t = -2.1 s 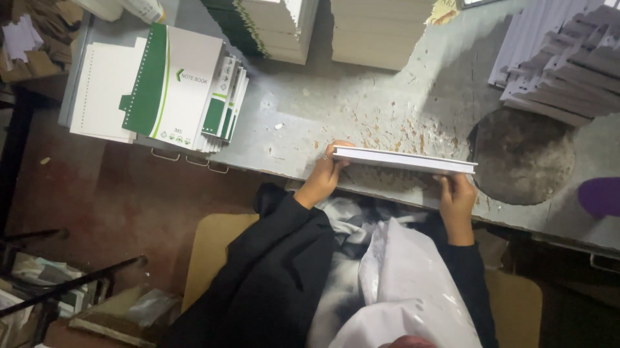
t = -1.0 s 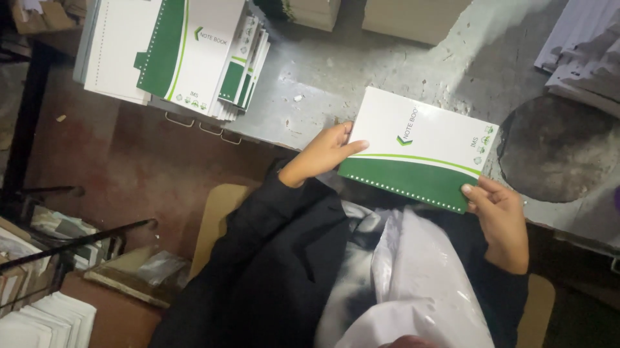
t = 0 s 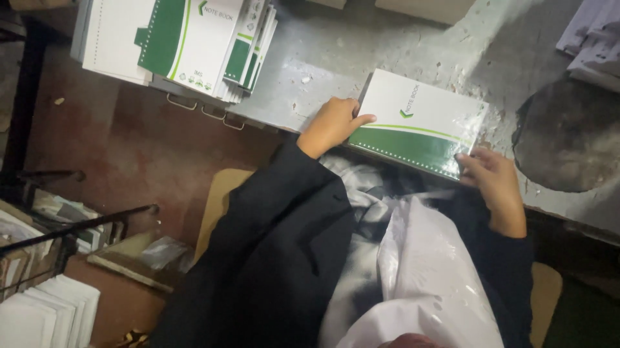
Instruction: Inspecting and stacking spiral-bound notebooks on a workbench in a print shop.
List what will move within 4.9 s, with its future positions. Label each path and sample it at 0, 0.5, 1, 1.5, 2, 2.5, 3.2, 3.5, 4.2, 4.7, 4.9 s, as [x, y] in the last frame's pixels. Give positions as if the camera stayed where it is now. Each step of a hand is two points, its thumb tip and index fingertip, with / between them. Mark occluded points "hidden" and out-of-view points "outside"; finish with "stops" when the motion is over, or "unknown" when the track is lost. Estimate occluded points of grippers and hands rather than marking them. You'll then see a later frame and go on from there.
green and white notebook front cover: [418, 124] [417, 129] [425, 127] [507, 112] [513, 121] [505, 120] [510, 113] stops
block of punched notebook pages: [410, 157] [406, 159] [402, 160] [406, 125] [408, 121] [408, 121] [412, 129] stops
left hand: [374, 119]/[350, 124] [367, 122]/[351, 128] [357, 137]/[356, 123] [356, 148]/[349, 133] [353, 146]/[348, 131] [353, 147]/[346, 131] [354, 144]/[352, 132] [355, 145]/[353, 134] [347, 143]/[345, 133] stops
right hand: [459, 157]/[466, 152] [459, 161]/[466, 152] [476, 153]/[483, 142] [517, 173]/[531, 167] [521, 169]/[540, 165] [519, 162]/[524, 156] [439, 180]/[456, 168] [442, 179]/[455, 172] [442, 173]/[451, 166] stops

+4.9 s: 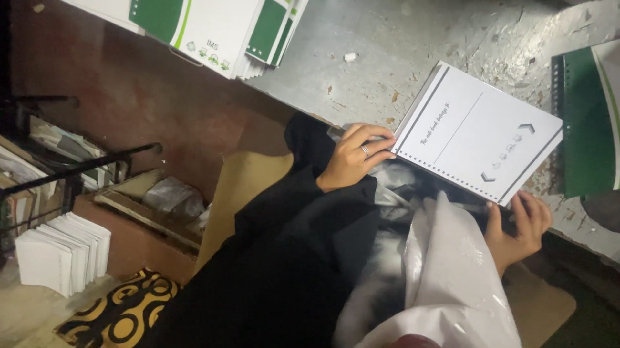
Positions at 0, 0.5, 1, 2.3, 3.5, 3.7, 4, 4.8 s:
green and white notebook front cover: [591, 121] [591, 121] [591, 121] [591, 121] [591, 121] [614, 105] outside [461, 145]
left hand: [396, 155]/[394, 142] [398, 156]/[397, 142] [398, 154]/[398, 144] [406, 154]/[406, 144] [406, 157]/[407, 147] [406, 158]/[405, 148] [400, 161]/[401, 149] [384, 158]/[385, 137]
right hand: [495, 197]/[511, 194] [495, 198]/[512, 197] [495, 201]/[509, 200] [495, 203]/[512, 202] [567, 208]/[595, 202] [571, 191]/[617, 172] outside [486, 241]/[482, 232]

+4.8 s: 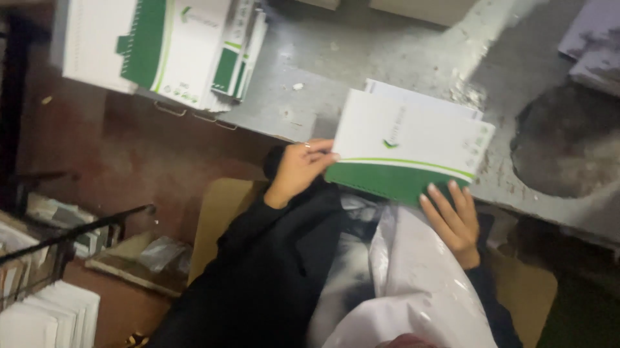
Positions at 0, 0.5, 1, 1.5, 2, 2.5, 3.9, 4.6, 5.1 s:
green and white notebook front cover: [409, 148] [342, 113] [357, 107] [370, 125] [415, 132] [415, 134] [411, 137] [412, 138] [408, 150]
left hand: [335, 157]/[333, 141] [301, 131]/[298, 120] [331, 122]/[329, 111] [328, 132]/[324, 121] [352, 137]/[353, 121] [353, 139]/[352, 121] [354, 140]/[352, 123] [354, 140]/[350, 125] [348, 152]/[348, 136]
right hand: [425, 206]/[419, 198] [490, 198]/[489, 195] [503, 203]/[505, 196] [476, 201]/[482, 191] [463, 180]/[474, 170] [455, 181]/[463, 171] [447, 180]/[460, 170] [445, 185]/[457, 179] [443, 201]/[450, 198]

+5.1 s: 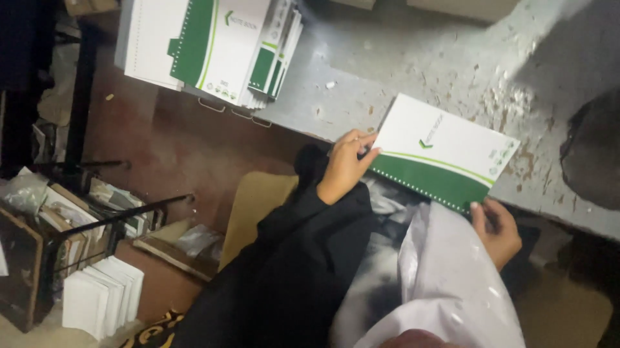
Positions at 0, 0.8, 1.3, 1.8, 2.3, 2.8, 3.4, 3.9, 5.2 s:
green and white notebook front cover: [442, 153] [439, 159] [405, 127] [235, 33] [230, 20] [220, 19] [218, 24] stops
green and white notebook front cover: hidden hidden hidden outside outside outside outside outside [361, 93]
left hand: [378, 151]/[379, 135] [368, 160]/[371, 161] [329, 149]/[328, 149] [174, 49]/[177, 51] [177, 37]/[182, 40] [160, 35]/[163, 36] [155, 37]/[161, 40] [148, 50]/[128, 30] [351, 152]/[356, 138]
right hand: [477, 208]/[486, 204] [474, 208]/[479, 203] [451, 180]/[457, 174] [274, 81]/[284, 77] [260, 67]/[272, 67] [258, 65]/[268, 68] [256, 64]/[269, 70] outside outside

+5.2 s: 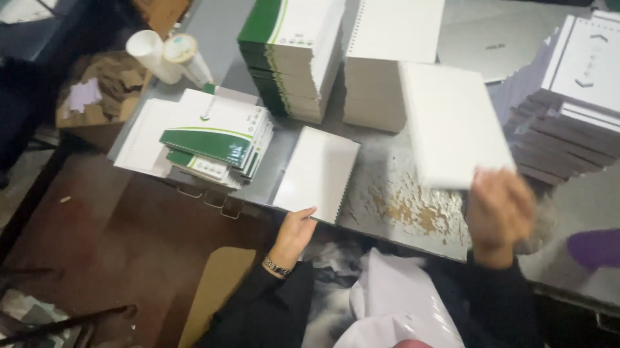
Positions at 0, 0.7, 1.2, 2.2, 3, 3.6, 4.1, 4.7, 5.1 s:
plain white punched back cover: [455, 126] [415, 198] stops
block of punched notebook pages: [588, 63] [588, 63] outside [447, 229] [420, 208] [430, 197] stops
left hand: [312, 219]/[315, 209] [298, 206]/[302, 209] [312, 218]/[318, 235] [388, 195]/[426, 242] [381, 189]/[374, 172] [389, 186]/[391, 171] [384, 187]/[388, 175] [386, 187]/[390, 174] [381, 183]/[386, 175]
right hand: [475, 171]/[476, 177] [500, 203]/[487, 196] [555, 97]/[564, 105] [550, 210]/[540, 206] [452, 232]/[460, 218] [451, 227]/[475, 207] [458, 237]/[462, 225] [458, 238]/[461, 228] [458, 236]/[458, 229]

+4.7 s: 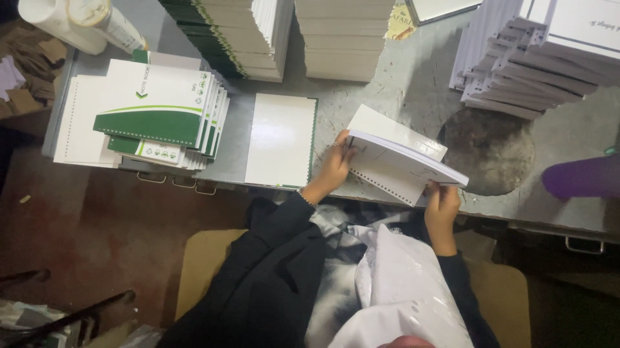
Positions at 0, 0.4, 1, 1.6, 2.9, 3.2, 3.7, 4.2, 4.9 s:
block of punched notebook pages: [405, 160] [401, 159] [393, 153] [394, 149] stops
left hand: [358, 147]/[361, 132] [353, 143]/[357, 132] [355, 138]/[350, 125] [355, 137]/[352, 120] [354, 139]/[353, 122] [355, 139]/[353, 123] [359, 136]/[354, 119] [360, 137]/[354, 119] [346, 141]/[346, 124]
right hand: [437, 186]/[439, 176] [437, 184]/[436, 176] [413, 176]/[428, 164] [419, 179]/[426, 166] [417, 184]/[425, 172] [419, 182]/[430, 173] [425, 175]/[437, 165] [424, 179]/[439, 166] [423, 180]/[437, 166]

